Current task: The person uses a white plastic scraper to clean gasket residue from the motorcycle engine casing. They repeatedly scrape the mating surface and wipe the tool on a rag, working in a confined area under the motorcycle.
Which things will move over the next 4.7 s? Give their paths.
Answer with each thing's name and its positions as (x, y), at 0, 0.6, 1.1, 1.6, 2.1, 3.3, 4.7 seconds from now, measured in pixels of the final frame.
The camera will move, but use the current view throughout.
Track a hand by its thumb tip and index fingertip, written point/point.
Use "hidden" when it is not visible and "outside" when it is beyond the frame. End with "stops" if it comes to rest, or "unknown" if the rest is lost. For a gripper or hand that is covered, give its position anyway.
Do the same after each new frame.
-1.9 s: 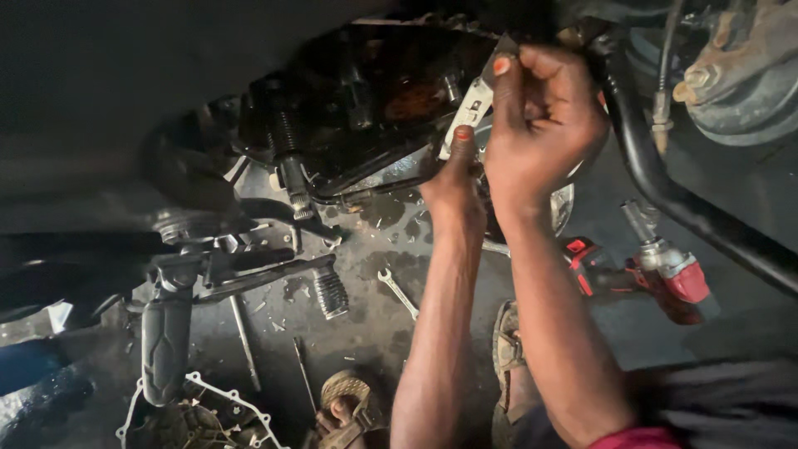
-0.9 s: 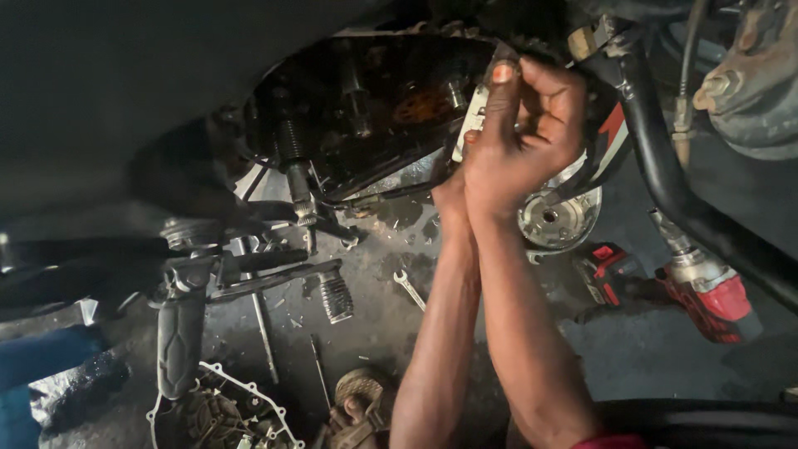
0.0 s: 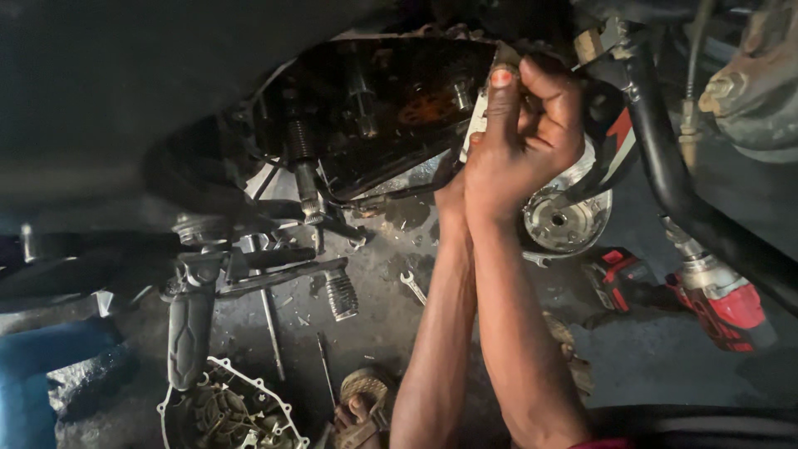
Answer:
white utility knife scraper: (476, 122) (473, 116) (472, 110) (477, 109) (482, 129) (485, 153) (488, 177)
left hand: (475, 123)/(475, 121) (477, 132)/(481, 134) (477, 138)/(483, 141) (481, 142)/(489, 148) (484, 146)/(495, 153) (482, 174)/(490, 175) (494, 182)/(494, 173)
right hand: (502, 74)/(521, 69) (494, 64)/(512, 69) (485, 60)/(497, 73) (487, 63)/(500, 85) (489, 69)/(504, 95) (507, 111)/(519, 99) (512, 152)/(522, 138)

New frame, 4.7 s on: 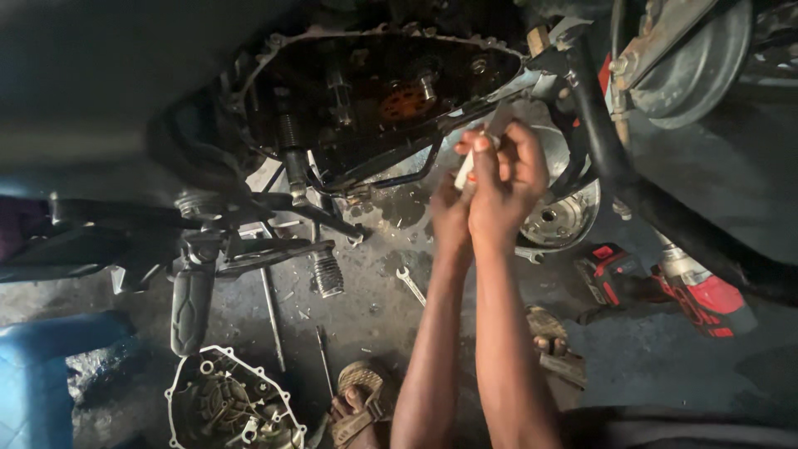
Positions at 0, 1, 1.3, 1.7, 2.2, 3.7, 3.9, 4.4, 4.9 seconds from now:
white utility knife scraper: (466, 168) (467, 209) (442, 226) (451, 213) (464, 196) (488, 184) (459, 175) (484, 180) (527, 193)
left hand: (475, 175)/(476, 167) (466, 231)/(463, 209) (438, 248)/(435, 222) (463, 226)/(453, 222) (484, 211)/(477, 199) (479, 189)/(462, 143) (472, 167)/(443, 129) (506, 166)/(479, 148) (543, 176)/(505, 163)
right hand: (483, 143)/(492, 129) (503, 178)/(504, 176) (537, 176)/(535, 177) (512, 186)/(517, 189) (521, 176)/(501, 179) (543, 180)/(533, 183) (542, 180)/(530, 185) (542, 184)/(531, 187) (616, 202)/(587, 191)

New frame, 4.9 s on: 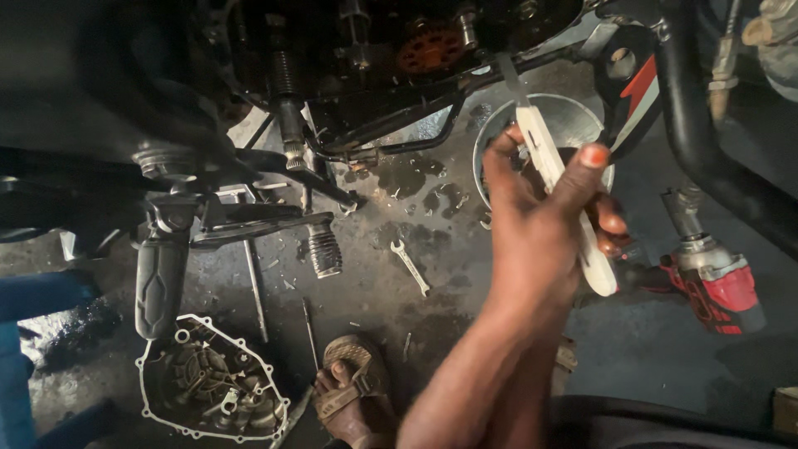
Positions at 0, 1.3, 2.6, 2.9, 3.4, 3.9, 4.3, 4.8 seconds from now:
white utility knife scraper: (551, 168) (583, 148) (606, 148) (620, 191) (525, 147) (525, 99) (520, 100) (511, 103)
left hand: (594, 150)/(539, 132) (558, 108)/(595, 106) (573, 127)/(609, 115) (606, 169)/(624, 149) (535, 173)/(539, 136) (528, 117)/(521, 102) (527, 131)/(519, 101) (502, 131)/(498, 108)
right hand: (641, 184)/(609, 170) (600, 196)/(619, 166) (628, 190)/(655, 163) (677, 235)/(692, 218) (538, 132)/(543, 117) (543, 75)/(560, 65) (530, 64)/(536, 72) (538, 71)/(551, 80)

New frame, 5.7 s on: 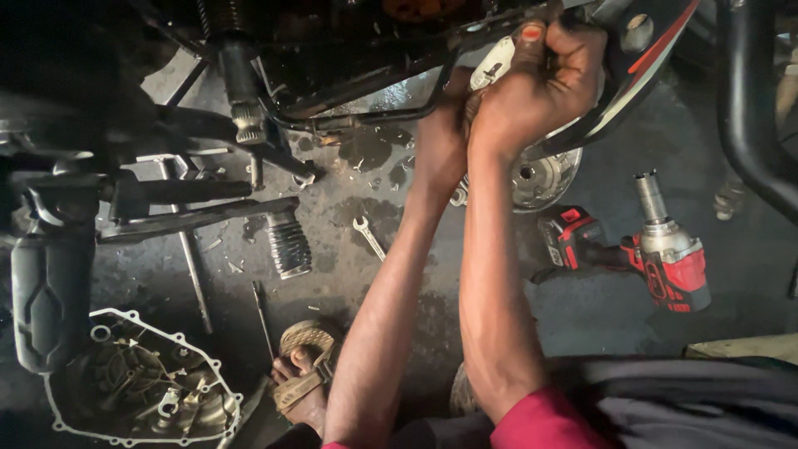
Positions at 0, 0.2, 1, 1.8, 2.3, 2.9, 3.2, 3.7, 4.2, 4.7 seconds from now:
white utility knife scraper: (491, 66) (491, 67) (495, 71) (496, 72) (488, 66) (493, 64) (494, 65) (496, 68) (500, 65) (464, 82)
left hand: (484, 94)/(480, 85) (481, 95)/(479, 82) (496, 101)/(487, 79) (514, 113)/(510, 74) (477, 88)/(474, 64) (482, 96)/(475, 61) (479, 98)/(472, 67) (503, 108)/(506, 90) (512, 109)/(514, 97) (487, 108)/(483, 83)
right hand: (529, 25)/(538, 44) (529, 22)/(537, 42) (535, 27)/(541, 44) (512, 24)/(531, 49) (525, 29)/(533, 42) (533, 23)/(539, 39) (534, 20)/(537, 42) (531, 19)/(536, 39) (522, 24)/(533, 42) (481, 48)/(499, 51)

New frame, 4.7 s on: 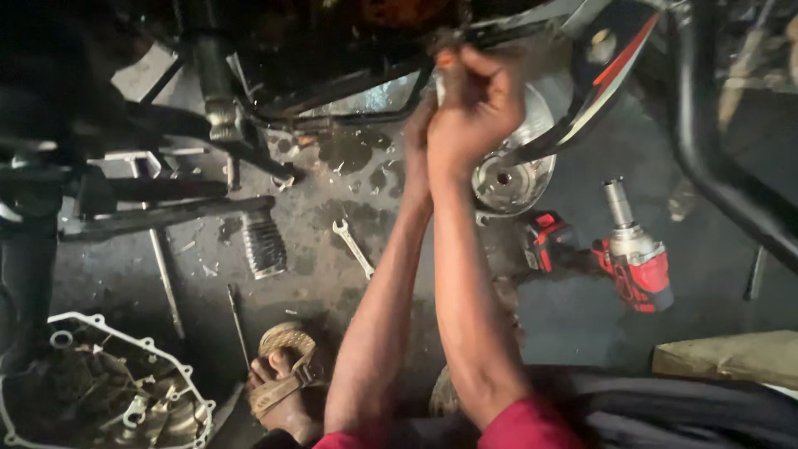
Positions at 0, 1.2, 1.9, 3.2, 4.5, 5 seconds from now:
white utility knife scraper: (440, 90) (475, 70) hidden (479, 68) hidden (458, 81)
left hand: (462, 115)/(459, 91) (495, 115)/(493, 91) (494, 133)/(489, 107) (481, 117)/(483, 94) (494, 114)/(481, 79) (473, 100)/(464, 71)
right hand: (455, 57)/(471, 61) (489, 36)/(501, 58) (446, 50)/(460, 62) (509, 33)/(517, 55) (493, 36)/(502, 58) (486, 38)/(498, 48)

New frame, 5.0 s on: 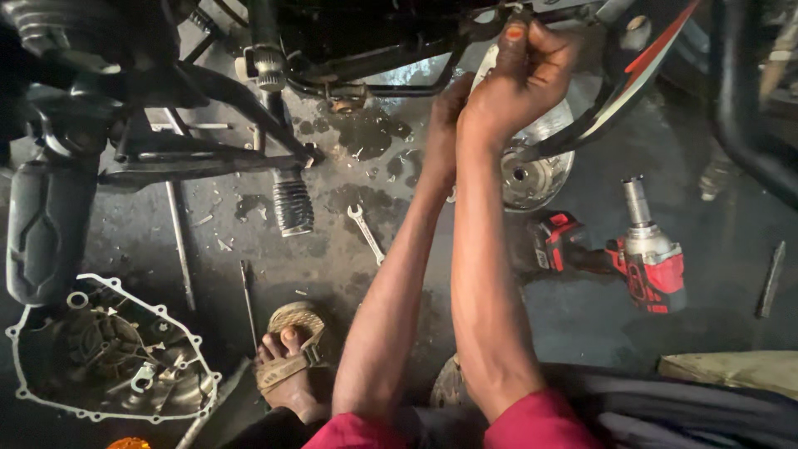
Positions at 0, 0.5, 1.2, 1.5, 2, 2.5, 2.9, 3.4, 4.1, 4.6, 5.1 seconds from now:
white utility knife scraper: (485, 66) (491, 69) (500, 73) (502, 64) (503, 64) (493, 69) (506, 65) (506, 66) (486, 72) (492, 60) (496, 61)
left hand: (498, 86)/(490, 58) (508, 110)/(501, 84) (500, 99)/(492, 67) (501, 104)/(501, 77) (505, 113)/(512, 94) (503, 118)/(495, 88) (526, 111)/(524, 94) (516, 114)/(514, 94) (482, 94)/(473, 66) (487, 76)/(480, 67) (493, 81)/(490, 58)
right hand: (516, 22)/(528, 33) (495, 23)/(505, 44) (537, 26)/(553, 31) (541, 18)/(546, 40) (533, 19)/(542, 47) (521, 26)/(529, 45) (517, 12)/(537, 48) (537, 22)/(545, 45) (524, 22)/(534, 38) (541, 19)/(551, 29) (535, 13)/(545, 39)

